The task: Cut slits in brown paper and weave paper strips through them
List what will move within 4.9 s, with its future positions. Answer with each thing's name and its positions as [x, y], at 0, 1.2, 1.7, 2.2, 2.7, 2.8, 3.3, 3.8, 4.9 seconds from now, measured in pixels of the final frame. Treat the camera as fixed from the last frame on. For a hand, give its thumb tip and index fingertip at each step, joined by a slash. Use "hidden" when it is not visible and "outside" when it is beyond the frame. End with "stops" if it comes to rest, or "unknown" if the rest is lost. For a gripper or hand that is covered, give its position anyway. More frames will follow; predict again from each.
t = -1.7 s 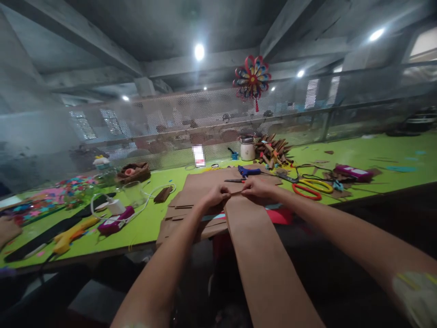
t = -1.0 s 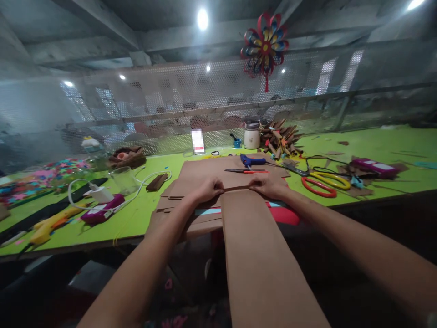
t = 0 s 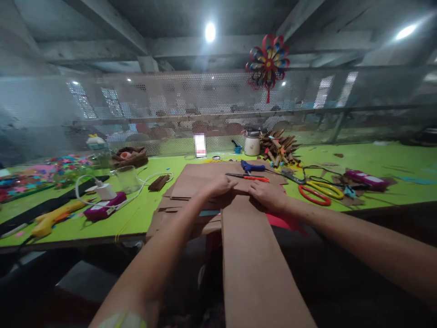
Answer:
long brown paper strip: [255, 255] [251, 244] [252, 241] [252, 245] [260, 248] [265, 248] [271, 250] [268, 249] [305, 221]
left hand: [237, 184]/[230, 193] [241, 192]/[236, 199] [240, 192]/[237, 197] [243, 191]/[241, 197] [244, 188]/[238, 196] [243, 187]/[236, 195] [242, 186]/[235, 194] [237, 185]/[229, 193] [236, 179]/[235, 186]
right hand: [253, 195]/[251, 194] [245, 190]/[246, 191] [245, 189]/[247, 189] [244, 189]/[246, 191] [250, 184]/[249, 186] [252, 182]/[249, 184] [256, 175]/[254, 184] [258, 175]/[260, 184] [245, 161]/[242, 160]

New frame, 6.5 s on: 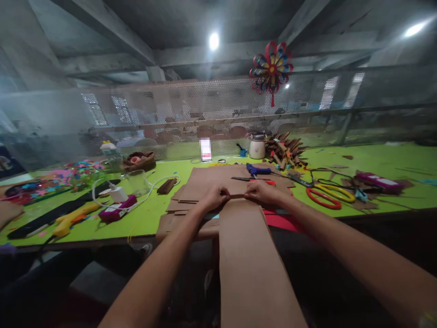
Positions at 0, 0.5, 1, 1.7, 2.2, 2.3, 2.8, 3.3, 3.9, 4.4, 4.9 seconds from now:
long brown paper strip: [251, 258] [252, 257] [252, 262] [252, 254] [251, 255] [251, 255] [252, 249] [260, 244] [272, 249] [269, 247] [276, 248]
left hand: [228, 197]/[230, 198] [226, 197]/[228, 199] [227, 198]/[227, 202] [241, 191]/[233, 195] [243, 196]/[235, 201] [242, 196]/[236, 200] [235, 193]/[237, 194] [239, 195]/[237, 200] [240, 203]/[240, 208] [238, 199]/[235, 204] [241, 202]/[234, 207]
right hand: [245, 195]/[246, 199] [247, 195]/[246, 198] [248, 197]/[248, 198] [251, 197]/[247, 197] [250, 194]/[249, 191] [251, 190]/[252, 194] [253, 190]/[252, 192] [258, 186]/[258, 188] [256, 189]/[256, 193] [255, 193]/[256, 195] [256, 189]/[257, 195]

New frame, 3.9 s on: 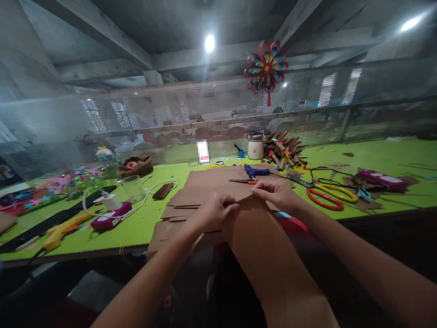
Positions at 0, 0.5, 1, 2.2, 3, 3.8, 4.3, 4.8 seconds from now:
long brown paper strip: [270, 259] [267, 259] [273, 260] [255, 252] [251, 259] [254, 255] [254, 256] [269, 243]
left hand: [237, 209]/[237, 214] [233, 206]/[230, 211] [236, 209]/[228, 215] [237, 190]/[230, 196] [235, 199]/[228, 206] [226, 201]/[217, 209] [222, 197]/[216, 204] [245, 178]/[249, 179]
right hand: [252, 193]/[253, 198] [251, 199]/[252, 201] [251, 194]/[253, 201] [241, 186]/[243, 191] [242, 192]/[247, 201] [246, 189]/[252, 197] [255, 184]/[249, 184] [257, 175]/[249, 173]

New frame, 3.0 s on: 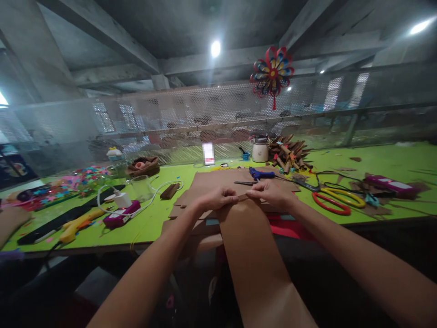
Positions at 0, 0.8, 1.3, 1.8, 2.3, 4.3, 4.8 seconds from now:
long brown paper strip: [257, 259] [260, 255] [260, 256] [276, 243] [251, 247] [252, 278] [253, 265]
left hand: [242, 200]/[234, 206] [233, 202]/[223, 210] [229, 198]/[223, 204] [252, 179]/[256, 180] [228, 174]/[231, 179] unknown
right hand: [248, 193]/[253, 202] [252, 190]/[258, 198] [261, 186]/[255, 186] [264, 177]/[257, 175] [250, 186]/[254, 185] [252, 199]/[252, 201] [253, 196]/[253, 199]

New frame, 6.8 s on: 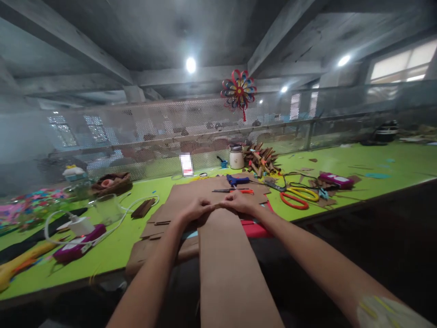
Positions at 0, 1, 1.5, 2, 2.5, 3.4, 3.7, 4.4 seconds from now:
long brown paper strip: [231, 264] [232, 272] [226, 260] [235, 259] [218, 252] [228, 260] [232, 262] [234, 270]
left hand: [218, 208]/[209, 213] [206, 209]/[197, 214] [203, 204]/[196, 208] [208, 204]/[209, 205] [199, 192]/[204, 193] [212, 209]/[210, 211] [208, 211]/[209, 212] [215, 207]/[215, 209]
right hand: [221, 204]/[229, 209] [226, 199]/[232, 204] [227, 192]/[222, 196] [207, 205]/[204, 204] [220, 187]/[226, 188] [223, 208]/[222, 209] [227, 207]/[226, 208] [223, 206]/[222, 209]

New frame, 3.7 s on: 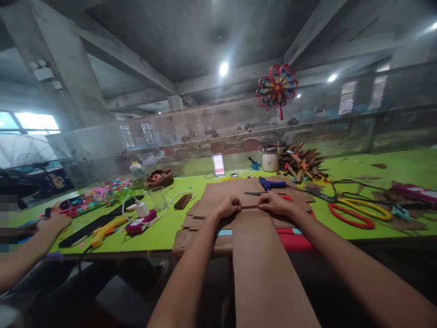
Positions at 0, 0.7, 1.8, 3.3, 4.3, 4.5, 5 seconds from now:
long brown paper strip: [265, 265] [267, 274] [270, 286] [273, 271] [270, 273] [271, 272] [275, 271]
left hand: [241, 209]/[241, 210] [248, 206]/[247, 208] [239, 212]/[237, 213] [253, 206]/[246, 214] [255, 209]/[249, 215] [252, 207]/[244, 211] [246, 204]/[236, 209]
right hand: [261, 207]/[259, 208] [255, 206]/[255, 209] [263, 210]/[262, 213] [258, 203]/[261, 207] [257, 205]/[267, 209] [259, 202]/[268, 206] [262, 195]/[269, 199]

